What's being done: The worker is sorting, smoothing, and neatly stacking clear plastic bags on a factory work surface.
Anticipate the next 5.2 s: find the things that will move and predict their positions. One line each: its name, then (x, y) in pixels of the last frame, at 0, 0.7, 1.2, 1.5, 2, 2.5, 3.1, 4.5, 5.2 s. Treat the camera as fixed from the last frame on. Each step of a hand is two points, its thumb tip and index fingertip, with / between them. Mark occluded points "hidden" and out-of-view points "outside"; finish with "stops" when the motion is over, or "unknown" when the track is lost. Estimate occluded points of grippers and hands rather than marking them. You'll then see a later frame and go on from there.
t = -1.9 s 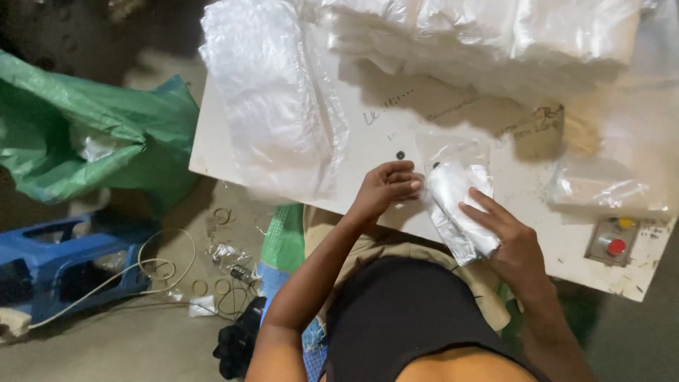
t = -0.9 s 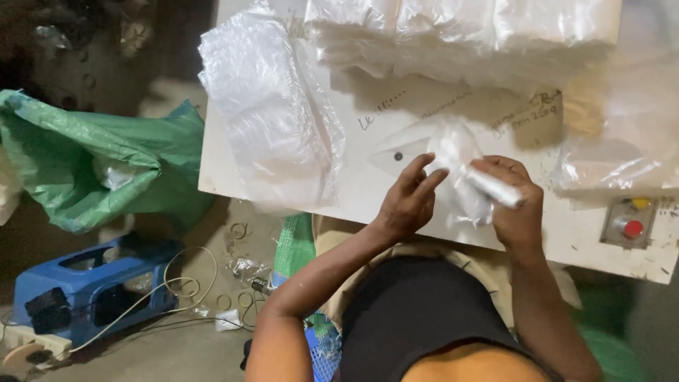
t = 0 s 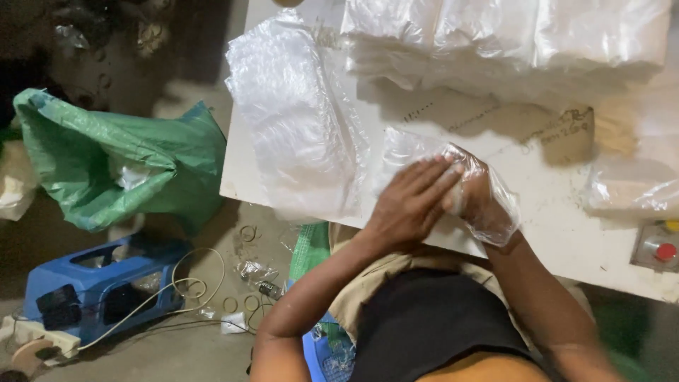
bundle of clear plastic bags: (433, 180) (432, 161) (447, 163) (454, 164) (444, 160) (445, 165) (445, 165) hidden hidden
single clear plastic bag: (451, 183) (458, 160) (492, 164) (501, 167) (496, 162) (502, 172) (502, 172) (502, 172) hidden
bundle of clear plastic bags: (642, 143) (642, 143) (642, 143) (642, 143) (642, 143) outside (482, 308) (439, 173) (435, 172)
left hand: (453, 205)/(466, 170) (417, 162)/(417, 131) (411, 163)/(408, 145) (425, 178)/(428, 164) (456, 189)/(458, 171) (543, 222)/(496, 151) (462, 282)/(471, 294) (427, 166)/(431, 131) (421, 163)/(395, 129)
right hand: (449, 165)/(426, 152) (376, 183)/(373, 136) outside outside outside outside (550, 352)/(469, 268) (368, 189)/(352, 160) (434, 178)/(440, 166)

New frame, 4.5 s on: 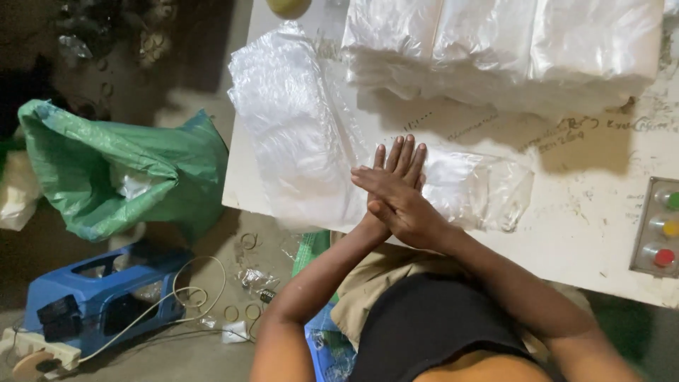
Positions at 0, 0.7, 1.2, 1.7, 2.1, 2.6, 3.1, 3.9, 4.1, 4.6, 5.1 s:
bundle of clear plastic bags: (435, 186) (431, 184) (458, 219) (630, 211) (515, 241) (502, 213) (509, 197) (479, 195) (488, 161) (462, 192) (460, 177)
single clear plastic bag: hidden hidden (310, 158) (486, 176) (485, 196) (492, 161) (475, 170) (469, 184) (490, 167) (489, 183) (486, 173)
left hand: (423, 178)/(426, 145) (417, 176)/(390, 144) (318, 198)/(303, 198) (450, 183)/(462, 186) (449, 203)/(439, 187) (451, 204)/(448, 190) (459, 202)/(463, 196) (490, 263)/(491, 248) (518, 279)/(526, 274) (474, 249)/(474, 206) (461, 188)/(464, 156)
right hand: (366, 205)/(349, 176) (430, 190)/(436, 178) (489, 228)/(461, 208) (625, 224)/(657, 211) (515, 264)/(511, 229) (500, 187)/(570, 210) (520, 198)/(529, 175) (519, 241)/(508, 227) (484, 203)/(481, 200) (557, 137)/(560, 142) (440, 189)/(454, 137)

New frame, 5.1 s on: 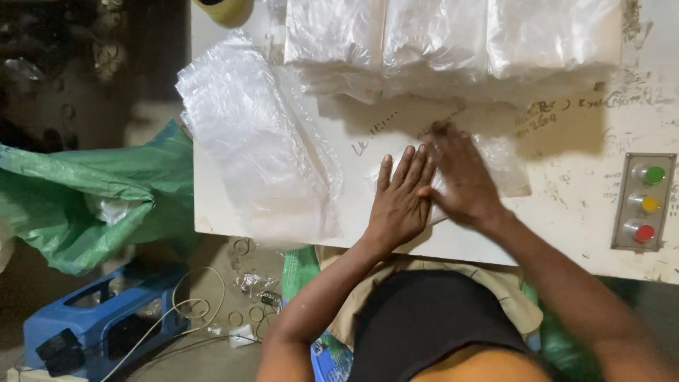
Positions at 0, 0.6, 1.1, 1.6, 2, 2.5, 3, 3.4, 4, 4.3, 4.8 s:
bundle of clear plastic bags: (435, 180) (446, 233) (441, 246) (423, 245) (386, 192) (412, 186) (469, 214) outside outside (430, 4) (430, 4)
single clear plastic bag: (462, 175) (446, 218) (442, 244) hidden hidden hidden hidden hidden hidden hidden hidden
left hand: (437, 193)/(437, 159) (446, 202)/(439, 199) (446, 224)/(427, 224) (424, 232)/(414, 235) (397, 216)/(392, 202) (440, 207)/(440, 204) (468, 264)/(461, 237) (414, 55)/outside (482, 1)/outside outside outside
right hand: (415, 197)/(425, 140) (461, 200)/(462, 193) (450, 228)/(459, 216) (562, 202)/(530, 187) outside (613, 101)/(598, 116) (479, 218)/(463, 206) (500, 9)/outside outside outside (628, 33)/(640, 23)

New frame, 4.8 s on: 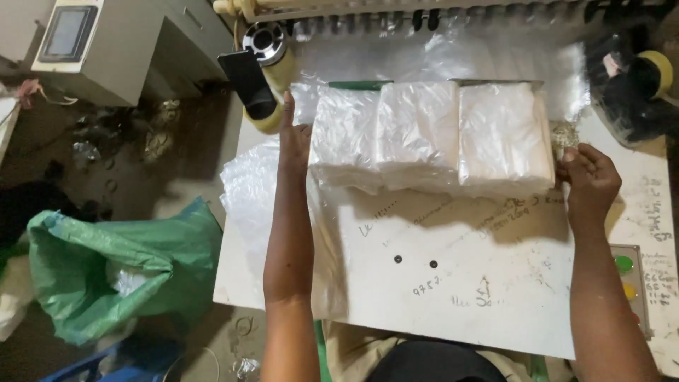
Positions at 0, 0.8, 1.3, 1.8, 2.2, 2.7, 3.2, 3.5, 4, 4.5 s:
bundle of clear plastic bags: (334, 64) (334, 63) (301, 67) (328, 251) (436, 276) (475, 241) (431, 257) (427, 264) (422, 297) (461, 294)
bundle of clear plastic bags: (541, 62) (536, 66) (556, 64) (604, 203) (592, 219) stops
left hand: (286, 98)/(322, 120) (293, 62)/(308, 76) (304, 93)/(281, 94) (317, 274)/(309, 240) (385, 241)/(401, 249) (436, 284)/(437, 284) (399, 268)/(399, 264) (391, 256)/(370, 240) (403, 285)/(393, 272) (348, 279)/(347, 278)
right hand: (572, 154)/(581, 147) (561, 46)/(578, 61) (567, 96)/(587, 81) (544, 285)/(550, 219) (517, 261)/(453, 256) (472, 279)/(459, 251) (451, 313)/(475, 250) (438, 289)/(426, 262) (429, 316)/(429, 291) (471, 302)/(458, 280)

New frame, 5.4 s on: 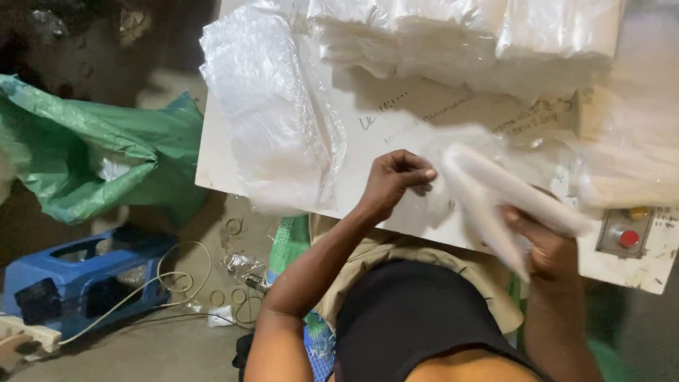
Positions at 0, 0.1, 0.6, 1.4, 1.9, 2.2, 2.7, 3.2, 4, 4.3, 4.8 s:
bundle of clear plastic bags: (499, 202) (455, 207) (480, 172) (397, 170) (416, 158) (424, 156) (413, 155) stops
bundle of clear plastic bags: (637, 122) (637, 122) (637, 122) (637, 122) (637, 122) (637, 122) (637, 122) (630, 144) (458, 299) (427, 297) (441, 197)
single clear plastic bag: (467, 175) (474, 157) (455, 160) (414, 174) (439, 158) (457, 165) (442, 160) (432, 156) stops
left hand: (429, 173)/(425, 169) (437, 180)/(434, 172) (426, 187)/(437, 182) (434, 203)/(444, 172) (425, 155)/(415, 118) (403, 162)/(398, 126) (369, 159)/(366, 141) (463, 194)/(435, 140) (407, 271)/(417, 284) (419, 241)/(434, 246) (397, 194)/(412, 180)
right hand: (498, 213)/(505, 189) (464, 214)/(474, 185) (482, 182)/(486, 163) (421, 164)/(406, 150) (496, 138)/(493, 117) (369, 174)/(376, 126) outside (615, 138)/(646, 127) (455, 287)/(404, 270) (480, 299)/(403, 252) (451, 215)/(445, 184)

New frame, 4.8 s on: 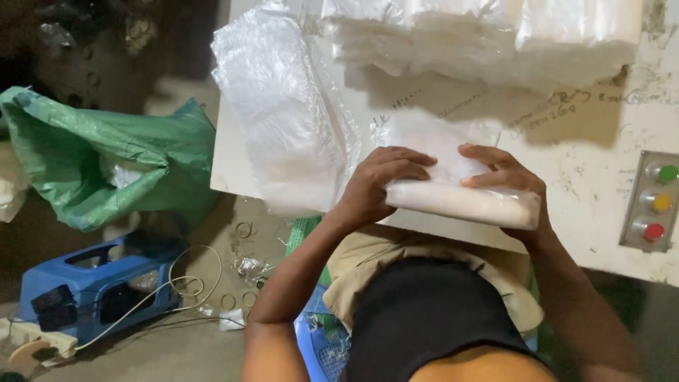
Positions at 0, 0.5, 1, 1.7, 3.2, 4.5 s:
bundle of clear plastic bags: (462, 191) (432, 164) (436, 165) (435, 197) (523, 209) (462, 200)
single clear plastic bag: hidden hidden hidden hidden (454, 168) (460, 154)
left hand: (414, 189)/(429, 174) (425, 173)/(428, 131) (425, 160)/(397, 121) (409, 199)/(400, 181) (424, 162)/(412, 168) (416, 169)/(420, 161)
right hand: (470, 209)/(463, 178) (379, 182)/(373, 151) (465, 172)/(515, 137) (435, 213)/(431, 187) (540, 227)/(530, 188) (483, 210)/(472, 179)

